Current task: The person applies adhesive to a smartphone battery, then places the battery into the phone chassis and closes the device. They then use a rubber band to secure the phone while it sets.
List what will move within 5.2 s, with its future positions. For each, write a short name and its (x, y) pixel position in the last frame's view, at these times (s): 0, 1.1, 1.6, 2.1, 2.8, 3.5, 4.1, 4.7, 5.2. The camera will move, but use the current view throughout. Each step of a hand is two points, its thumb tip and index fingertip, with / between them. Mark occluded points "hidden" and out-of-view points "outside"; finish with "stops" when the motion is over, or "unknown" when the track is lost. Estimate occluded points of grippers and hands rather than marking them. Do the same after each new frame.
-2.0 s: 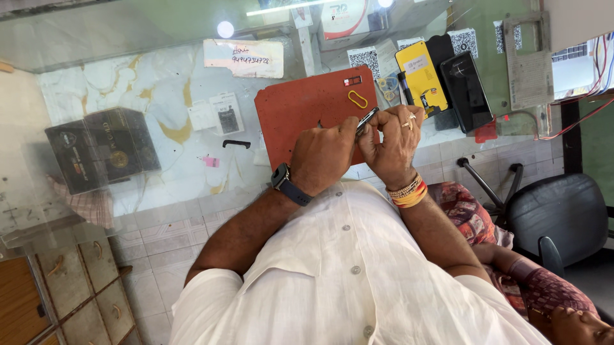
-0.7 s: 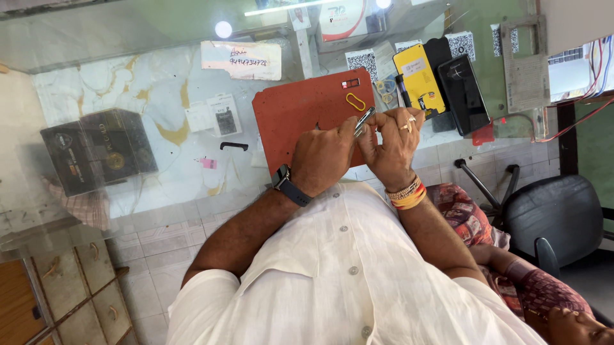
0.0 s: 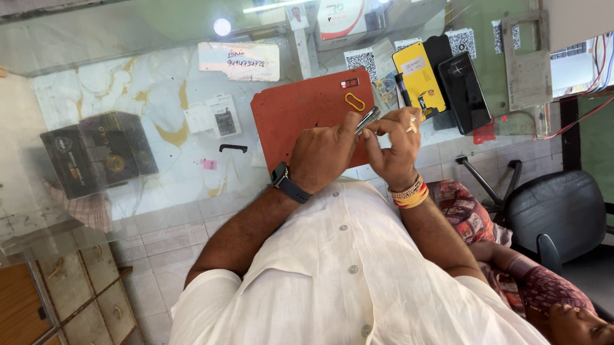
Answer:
smartphone wrapped in rubber bands: (363, 124) (319, 128) (271, 123) (260, 125) (265, 118) (268, 118) (268, 116) (272, 113) (283, 118)
small SIM card tray: (349, 83) (349, 83) (349, 83) (346, 84) (338, 94) (322, 123) (312, 134) (308, 139) (312, 142)
left hand: (358, 134)/(354, 121) (302, 136)/(287, 95) (278, 132)/(272, 118) (277, 137)/(259, 112) (286, 135)/(269, 110) (291, 135)/(271, 107) (292, 133)/(272, 105) (296, 132)/(273, 98) (305, 137)/(283, 106)
right hand: (364, 127)/(374, 125) (348, 134)/(352, 121) (331, 131)/(334, 120) (342, 87)/(344, 81) (340, 93)/(342, 91) (327, 121)/(328, 116) (321, 130)/(317, 126) (313, 142)/(312, 137) (313, 146)/(315, 140)

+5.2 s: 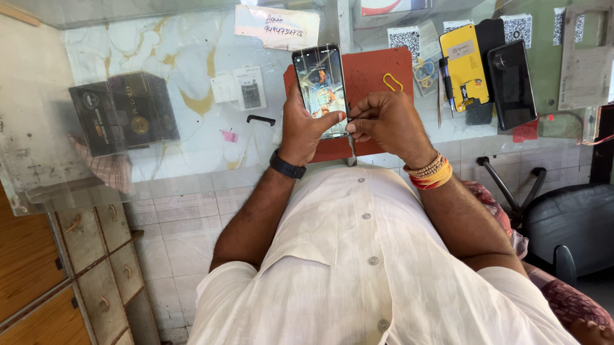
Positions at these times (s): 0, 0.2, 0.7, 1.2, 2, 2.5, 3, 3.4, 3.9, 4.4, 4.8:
smartphone wrapped in rubber bands: (321, 91) (319, 91) (336, 96) (326, 97) (337, 102) (358, 109) (373, 120) (366, 122) (379, 127) (350, 108) (380, 115)
thin tan rubber band: hidden hidden hidden hidden (442, 83) (418, 101) (400, 122) (413, 119) (400, 131) (413, 88) (421, 89)
left hand: (342, 113)/(323, 78) (341, 114)/(324, 78) (355, 119)/(339, 81) (321, 92)/(327, 80) (330, 97)/(337, 87) (351, 104)/(363, 96) (362, 111)/(376, 102) (359, 117)/(368, 102) (368, 134)/(390, 107) (352, 105)/(348, 73) (374, 124)/(384, 89)
right hand: (350, 124)/(352, 117) (368, 116)/(362, 113) (364, 127)/(368, 125) (449, 94)/(454, 89) (446, 87)/(444, 86) (429, 99)/(434, 99) (415, 111)/(415, 124) (445, 119)/(432, 111) (387, 165)/(390, 95) (530, 116)/(519, 126) (429, 129)/(450, 53)

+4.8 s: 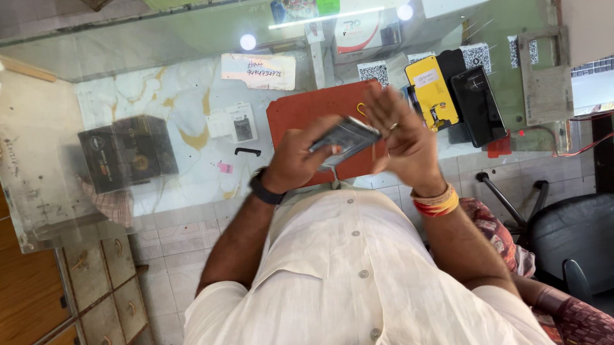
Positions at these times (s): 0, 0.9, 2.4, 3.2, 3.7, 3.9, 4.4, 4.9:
smartphone wrapped in rubber bands: (341, 142) (345, 129) (321, 130) (304, 126) (343, 162) (348, 168) (312, 120) (336, 156)
thin tan rubber band: (374, 118) (392, 118) hidden hidden hidden hidden hidden hidden
thin tan rubber band: hidden hidden (382, 101) (366, 136) (342, 134) (345, 144) (381, 125) (337, 133)
left hand: (336, 150)/(341, 120) (340, 131)/(336, 105) (315, 134)/(319, 122) (298, 133)/(311, 120) (338, 166)/(337, 155) (342, 173)/(343, 164) (306, 126)/(309, 112) (328, 161)/(327, 151)
right hand: (378, 152)/(389, 87) (428, 116)/(422, 83) (384, 104)/(386, 105) (477, 132)/(468, 147) (352, 176)/(348, 110) (370, 176)/(339, 121) (519, 137)/(501, 151) (343, 169)/(329, 101)

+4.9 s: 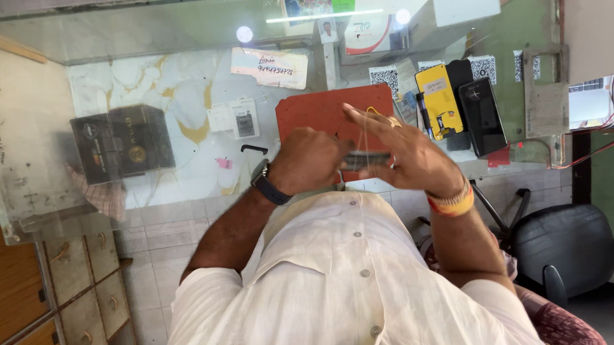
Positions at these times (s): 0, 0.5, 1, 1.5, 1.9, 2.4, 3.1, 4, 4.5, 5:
smartphone wrapped in rubber bands: (353, 160) (339, 113) (356, 153) (331, 147) (322, 130) (338, 137) (326, 132) (356, 165) (373, 165) (323, 101)
thin tan rubber band: (364, 139) (395, 114) hidden hidden hidden hidden hidden hidden hidden hidden
thin tan rubber band: hidden hidden hidden (406, 105) (374, 123) (353, 150) (381, 142) (375, 155) (363, 135) (377, 121)
left hand: (345, 165)/(344, 155) (330, 117)/(334, 106) (344, 159)/(343, 154) (328, 151)/(326, 145) (315, 139)/(323, 126) (329, 143)/(340, 129) (316, 140)/(326, 124) (349, 169)/(350, 158) (349, 163)/(349, 153) (312, 112)/(317, 109)
right hand: (365, 175)/(359, 107) (485, 137)/(472, 144) (359, 173)/(353, 134) (407, 111)/(407, 105) (376, 121)/(379, 120) (353, 151)/(355, 149) (499, 125)/(496, 104) (374, 171)/(370, 131) (422, 165)/(373, 127) (467, 144)/(458, 139)

